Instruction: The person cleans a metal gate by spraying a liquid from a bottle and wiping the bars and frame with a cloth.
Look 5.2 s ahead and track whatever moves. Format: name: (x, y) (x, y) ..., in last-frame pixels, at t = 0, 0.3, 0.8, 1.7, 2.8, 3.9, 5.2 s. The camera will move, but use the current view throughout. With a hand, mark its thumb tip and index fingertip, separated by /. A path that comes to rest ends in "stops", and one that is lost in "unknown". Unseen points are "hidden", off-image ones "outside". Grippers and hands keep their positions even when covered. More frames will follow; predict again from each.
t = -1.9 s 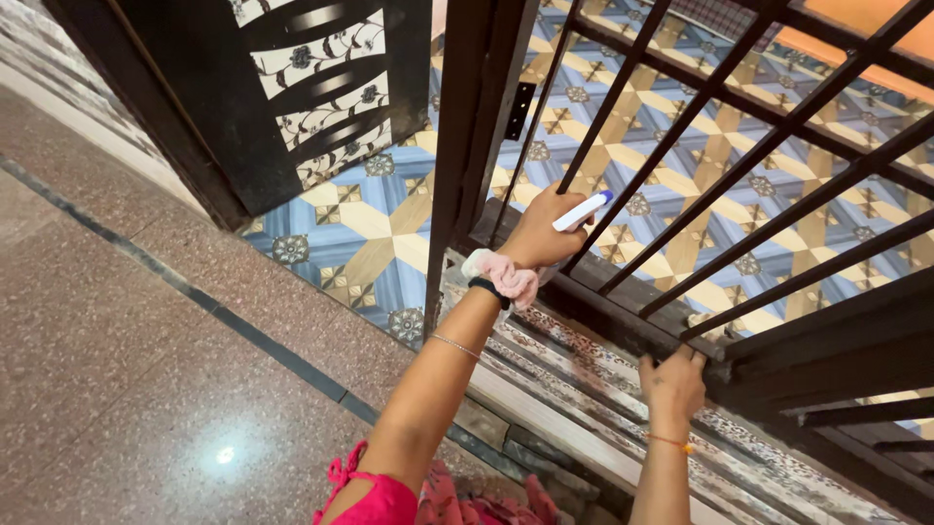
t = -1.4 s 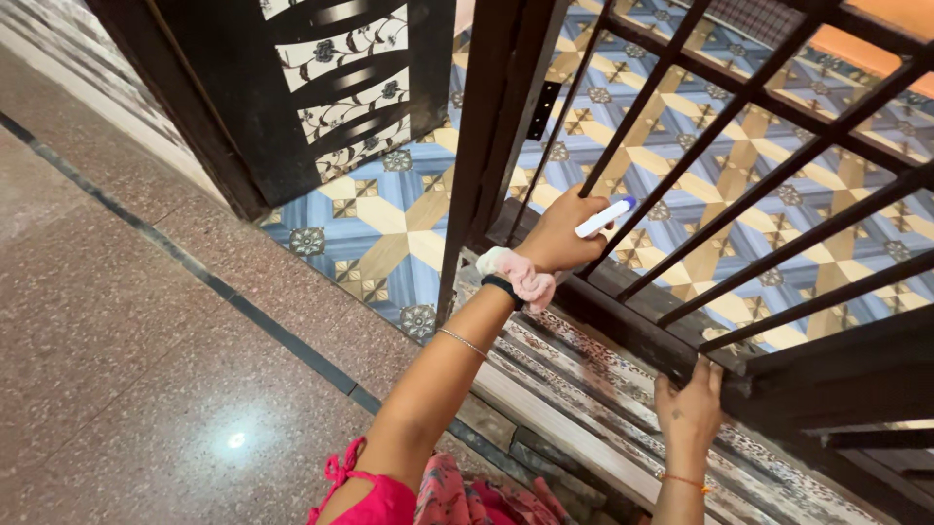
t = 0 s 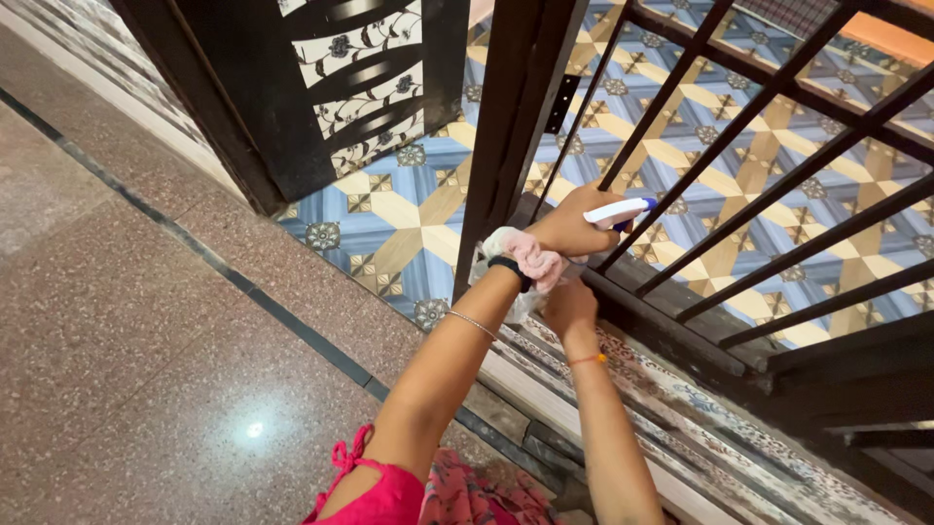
small beige cloth: hidden hidden hidden hidden hidden (722, 396) (875, 280)
right hand: (543, 301)/(555, 286) (621, 339)/(656, 304) (680, 386)/(730, 353) (670, 357)/(702, 339) (541, 294)/(543, 293) (718, 382)/(762, 387) outside/(906, 287)

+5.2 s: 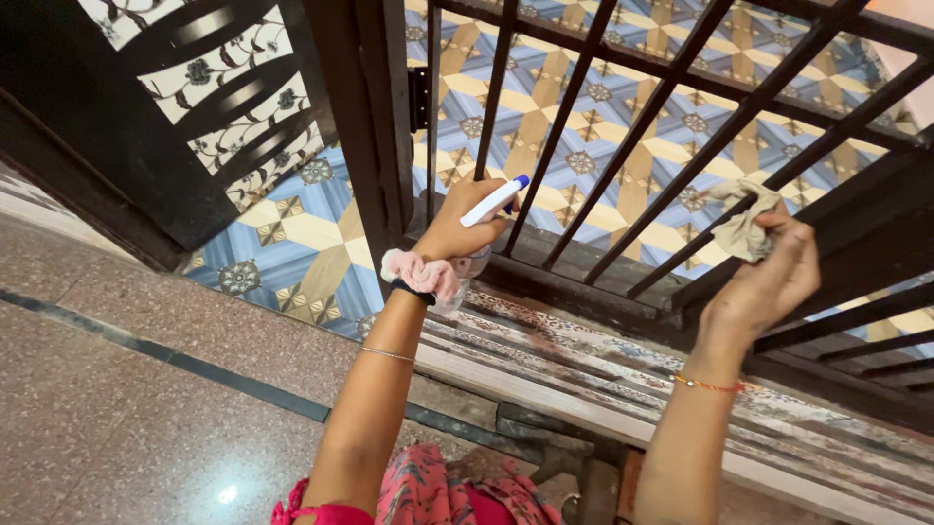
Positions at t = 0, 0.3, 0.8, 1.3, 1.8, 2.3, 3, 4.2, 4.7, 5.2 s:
clear spray bottle with white and blue nozzle: (482, 210) (482, 211) (487, 207) (490, 209) (489, 211) (487, 212) (486, 203) (490, 194) stops
small beige cloth: (744, 220) (762, 190) (721, 213) (748, 207) (745, 206) (662, 269) (773, 168) (650, 270) (759, 176) (673, 242)
left hand: (503, 222)/(512, 208) (503, 221)/(513, 209) (505, 219)/(517, 204) (510, 222)/(519, 205) (507, 222)/(519, 206) (510, 223)/(520, 207) (508, 212)/(515, 190) (505, 199)/(513, 179) stops
right hand: (807, 225)/(770, 221) (804, 186)/(823, 161) (742, 220)/(719, 196) (781, 205)/(748, 198) (773, 208)/(754, 193) (674, 258)/(671, 254) (788, 170)/(769, 158) (647, 263)/(662, 252) (780, 168)/(790, 134) (691, 234)/(685, 222)

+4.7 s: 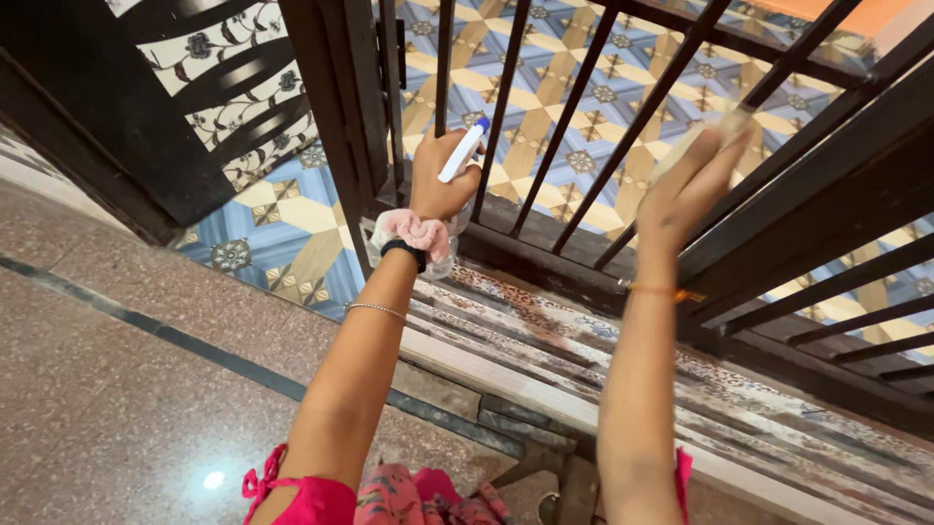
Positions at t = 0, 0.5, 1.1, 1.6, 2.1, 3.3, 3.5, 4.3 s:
small beige cloth: (698, 141) (630, 214) (611, 237) (714, 130) (614, 269) (833, 98) (728, 198) (740, 178)
right hand: (713, 132)/(727, 102) (644, 205)/(643, 195) (624, 225)/(621, 210) (747, 129)/(720, 113) (631, 261)/(630, 245) (800, 137)/(844, 102) (711, 194)/(740, 187) (723, 174)/(725, 160)

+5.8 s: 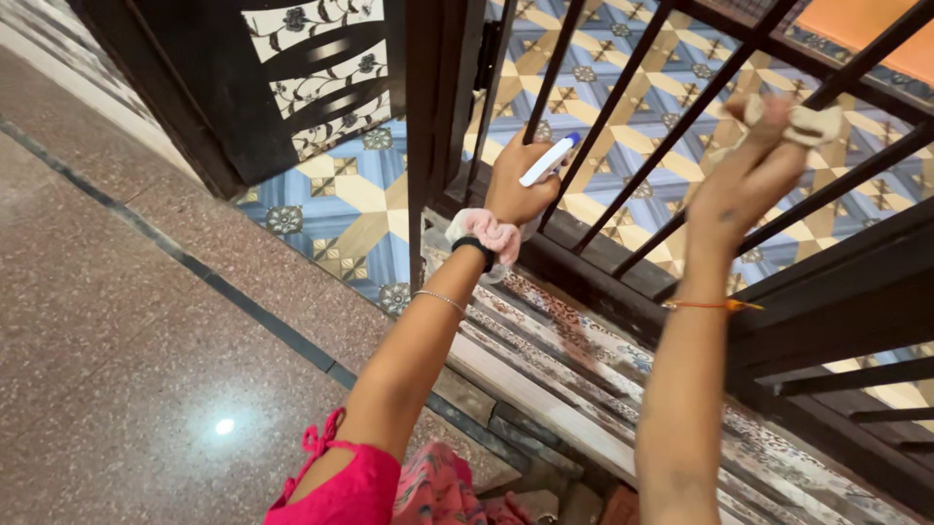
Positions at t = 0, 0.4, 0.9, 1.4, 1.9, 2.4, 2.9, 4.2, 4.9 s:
small beige cloth: (800, 124) (642, 241) (690, 220) (707, 223) (598, 223) (654, 160) (599, 245) (635, 281) (640, 278)
right hand: (784, 110)/(738, 107) (634, 227)/(623, 228) (668, 199)/(644, 220) (685, 214)/(710, 184) (577, 210)/(567, 218) (629, 147)/(592, 169) (584, 236)/(578, 237) (612, 297)/(625, 263) (625, 297)/(625, 270)

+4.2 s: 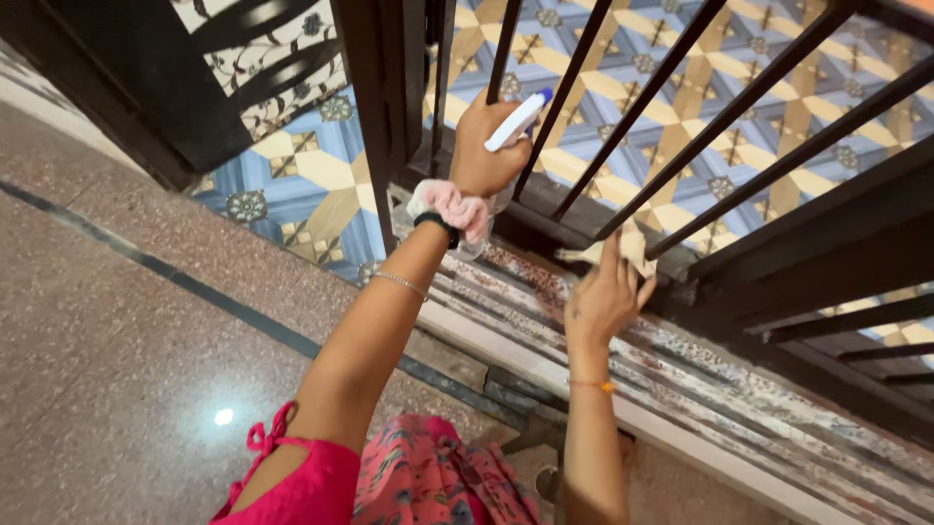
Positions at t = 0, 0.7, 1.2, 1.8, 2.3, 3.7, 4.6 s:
small beige cloth: (625, 248) (630, 245) (675, 275) (665, 258) (550, 226) (524, 188) (572, 238)
left hand: (519, 141)/(532, 118) (521, 137)/(531, 117) (517, 139)/(526, 118) (512, 136)/(523, 115) (510, 149)/(515, 130) (479, 221)/(478, 218) (482, 217)/(481, 214)
right hand: (602, 267)/(613, 230) (616, 266)/(614, 238) (649, 297)/(660, 258) (654, 268)/(655, 245) (575, 252)/(578, 217) (528, 197)/(526, 180) (550, 253)/(547, 221)

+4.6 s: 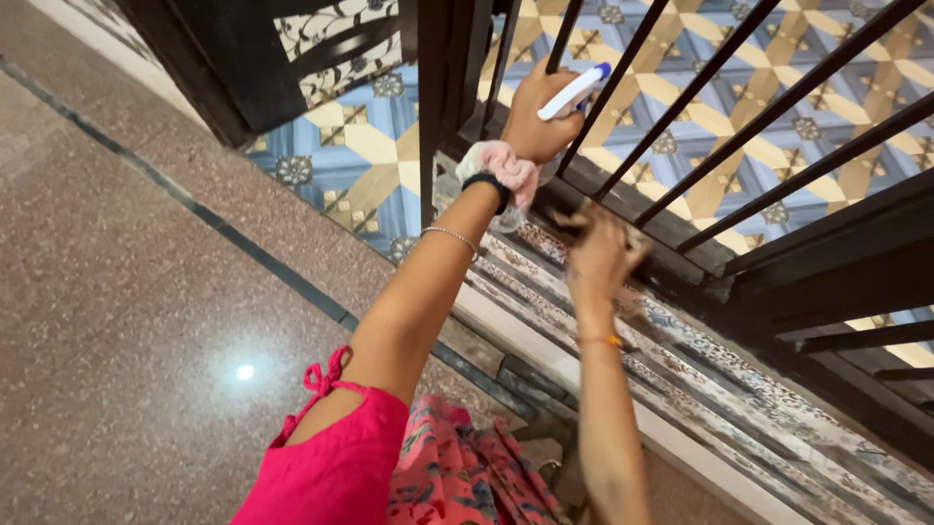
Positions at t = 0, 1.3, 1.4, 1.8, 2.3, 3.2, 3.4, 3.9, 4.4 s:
clear spray bottle with white and blue nozzle: (562, 99) (461, 113) (461, 103) (458, 100) (455, 98) (456, 90) (458, 92) (445, 96) (449, 101)
small beige cloth: (613, 227) (616, 278) hidden hidden hidden outside outside outside (525, 113)
left hand: (533, 190)/(531, 188) (477, 134)/(498, 114) (474, 121)/(494, 102) (476, 114)/(496, 100) (469, 109)/(493, 95) (474, 99)/(483, 80) (474, 102)/(485, 77) (465, 104)/(477, 85) (469, 110)/(481, 84)
right hand: (588, 240)/(590, 208) (598, 234)/(596, 231) (554, 212)/(552, 208) (488, 168)/(487, 145) (473, 152)/(474, 137) outside (535, 18)/outside outside (505, 109)/(510, 96)

